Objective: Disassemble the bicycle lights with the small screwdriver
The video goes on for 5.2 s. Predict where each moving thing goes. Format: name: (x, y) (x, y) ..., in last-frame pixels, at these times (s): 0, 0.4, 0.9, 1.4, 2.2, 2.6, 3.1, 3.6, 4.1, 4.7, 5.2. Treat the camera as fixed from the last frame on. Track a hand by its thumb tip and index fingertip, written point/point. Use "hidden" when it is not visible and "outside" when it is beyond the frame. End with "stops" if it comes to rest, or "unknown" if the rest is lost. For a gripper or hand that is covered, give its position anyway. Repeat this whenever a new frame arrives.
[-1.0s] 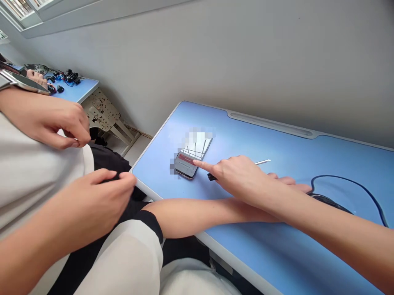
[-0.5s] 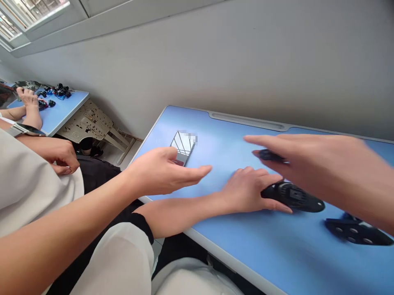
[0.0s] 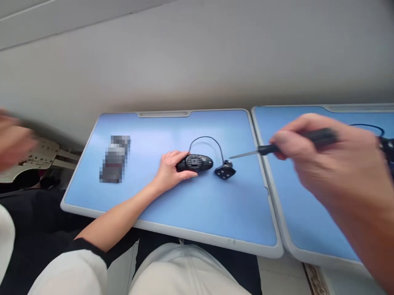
small black-handled screwdriver: (283, 146) (241, 152) (232, 149) (229, 153) (230, 147) (229, 146) (230, 148) (230, 151) (230, 151) (231, 151) (194, 155)
right hand: (271, 138)/(276, 152) (232, 148)/(243, 157) (224, 150)/(234, 147) (221, 153)/(231, 153) (222, 149)/(233, 145) (220, 150)/(231, 145) (218, 150)/(234, 148) (224, 157)/(230, 151) (223, 159)/(228, 153) (216, 156)/(224, 155) (187, 160)/(188, 162)

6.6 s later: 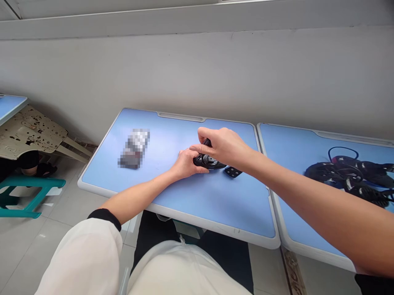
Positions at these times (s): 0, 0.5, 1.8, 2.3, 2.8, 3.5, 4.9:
small black-handled screwdriver: (206, 145) (205, 144) (206, 146) (207, 145) (205, 144) (207, 144) (249, 187)
black oval bicycle light body: (209, 161) (209, 162) (208, 162) (208, 161) (207, 161) (208, 160) (222, 155)
left hand: (209, 171)/(202, 166) (209, 171)/(205, 163) (208, 170)/(206, 161) (208, 170)/(203, 164) (208, 169)/(206, 159) (208, 169)/(206, 159) (225, 167)/(220, 154)
right hand: (197, 148)/(205, 146) (201, 149)/(204, 145) (202, 152)/(205, 146) (197, 149)/(206, 148) (198, 151)/(205, 149) (199, 152)/(204, 152) (236, 174)/(229, 160)

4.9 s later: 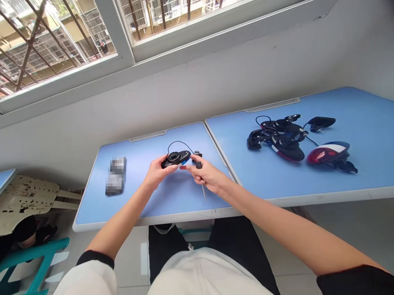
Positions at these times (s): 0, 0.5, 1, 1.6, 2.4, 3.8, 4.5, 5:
small black-handled screwdriver: (201, 174) (203, 173) (203, 175) (223, 173) (212, 149) (211, 145) (189, 128) (193, 144)
black oval bicycle light body: (176, 158) (183, 158) (182, 157) (172, 156) (177, 165) (173, 158) (169, 161) (164, 156)
red, white and blue light cover: (184, 163) (187, 163) (191, 163) (202, 162) (193, 137) (195, 140) (198, 142) (198, 142)
black wired button switch: (198, 155) (198, 155) (198, 155) (198, 155) (198, 155) (198, 155) (184, 131) (172, 134)
left hand: (179, 166)/(177, 157) (186, 165)/(183, 159) (185, 164)/(183, 156) (176, 163)/(173, 153) (178, 173)/(177, 160) (175, 166)/(172, 154) (170, 168)/(169, 156) (162, 163)/(164, 153)
right hand: (183, 168)/(185, 159) (186, 166)/(190, 160) (187, 169)/(189, 160) (204, 165)/(205, 157) (200, 145)/(202, 136) (200, 147)/(202, 144) (185, 137)/(185, 130) (176, 143)/(177, 142)

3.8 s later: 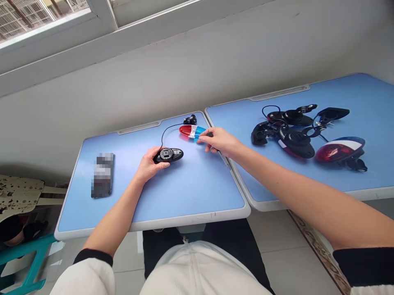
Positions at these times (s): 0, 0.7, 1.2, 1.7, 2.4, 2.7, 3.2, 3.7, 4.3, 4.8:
small black-handled screwdriver: (212, 139) (186, 119) (191, 139) (197, 170) (198, 170) (198, 171) (197, 172) (194, 171) stops
black oval bicycle light body: (168, 155) (164, 158) (158, 153) (166, 155) (165, 155) (168, 155) (168, 158) (171, 159) (171, 160) (168, 161)
black wired button switch: (190, 120) (180, 122) (166, 127) stops
left hand: (170, 164)/(167, 150) (165, 167)/(164, 152) (156, 162)/(157, 148) (162, 166)/(162, 149) (164, 166)/(163, 149) (165, 165)/(164, 151) (167, 169)/(165, 151) (176, 160)/(177, 155) (188, 142)/(188, 144) (165, 137)/(167, 135)
right hand: (199, 141)/(202, 138) (182, 129)/(181, 121) (172, 137)/(173, 136) (178, 155)/(181, 160) (180, 156)/(182, 158) (180, 155)/(182, 158) (180, 156)/(186, 158) (179, 159)/(184, 161) stops

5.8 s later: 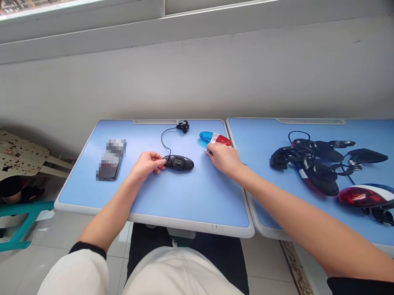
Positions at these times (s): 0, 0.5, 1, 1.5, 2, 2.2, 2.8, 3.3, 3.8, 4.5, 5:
small black-handled screwdriver: (212, 153) (205, 154) (203, 171) (205, 172) (207, 171) (207, 170) (205, 168) (197, 160) (190, 161) (194, 161) (210, 141)
black oval bicycle light body: (179, 163) (180, 164) (183, 168) (185, 167) (186, 165) (186, 165) (184, 167) (178, 170) (180, 171) (180, 171) (177, 169)
left hand: (167, 161)/(163, 161) (168, 163)/(165, 163) (172, 164)/(167, 166) (169, 164)/(170, 165) (172, 164)/(172, 165) (172, 164)/(172, 166) (172, 166)/(169, 168) (172, 168)/(169, 171) (172, 168)/(168, 171) (170, 167)/(166, 171) (165, 163)/(163, 165)
right hand: (210, 153)/(209, 154) (192, 159)/(195, 156) (192, 175)/(189, 165) (193, 171)/(191, 163) (194, 170)/(191, 160) (195, 170)/(192, 160) (191, 166)/(188, 161) (184, 167)/(181, 173) (178, 166)/(177, 168) (179, 165)/(179, 170) (197, 143)/(195, 146)

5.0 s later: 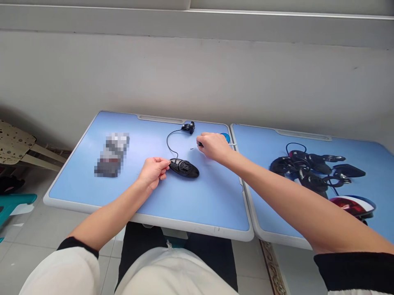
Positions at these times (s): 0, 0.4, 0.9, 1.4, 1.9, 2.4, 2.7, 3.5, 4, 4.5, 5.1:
small black-handled screwdriver: (217, 144) (215, 146) (216, 148) (220, 169) (220, 165) (218, 161) (213, 175) (201, 180) (196, 177) (207, 163) (209, 135)
black oval bicycle light body: (183, 169) (183, 167) (183, 165) (188, 161) (188, 159) (183, 156) (182, 156) (185, 157) (185, 158) (179, 152) (175, 150)
small blue and silver battery: hidden hidden hidden (187, 158) (186, 157) (181, 152) (180, 153) (183, 159) (190, 160) (196, 152) (207, 138)
left hand: (170, 162)/(169, 164) (170, 163)/(170, 160) (179, 171)/(178, 160) (184, 151)/(183, 165) (183, 145)/(197, 163) (176, 146)/(193, 158) (174, 143)/(191, 157) (183, 150)/(186, 155) (185, 152)/(184, 153) (178, 144)/(178, 152) (174, 138)/(174, 149)
right hand: (203, 145)/(200, 148) (200, 146)/(198, 147) (201, 147)/(196, 148) (197, 157)/(198, 159) (198, 153)/(199, 156) (202, 158)/(201, 149) (197, 159)/(196, 156) (192, 154)/(196, 158) (194, 160)/(193, 156) (192, 149)/(197, 150) (204, 142)/(205, 137)

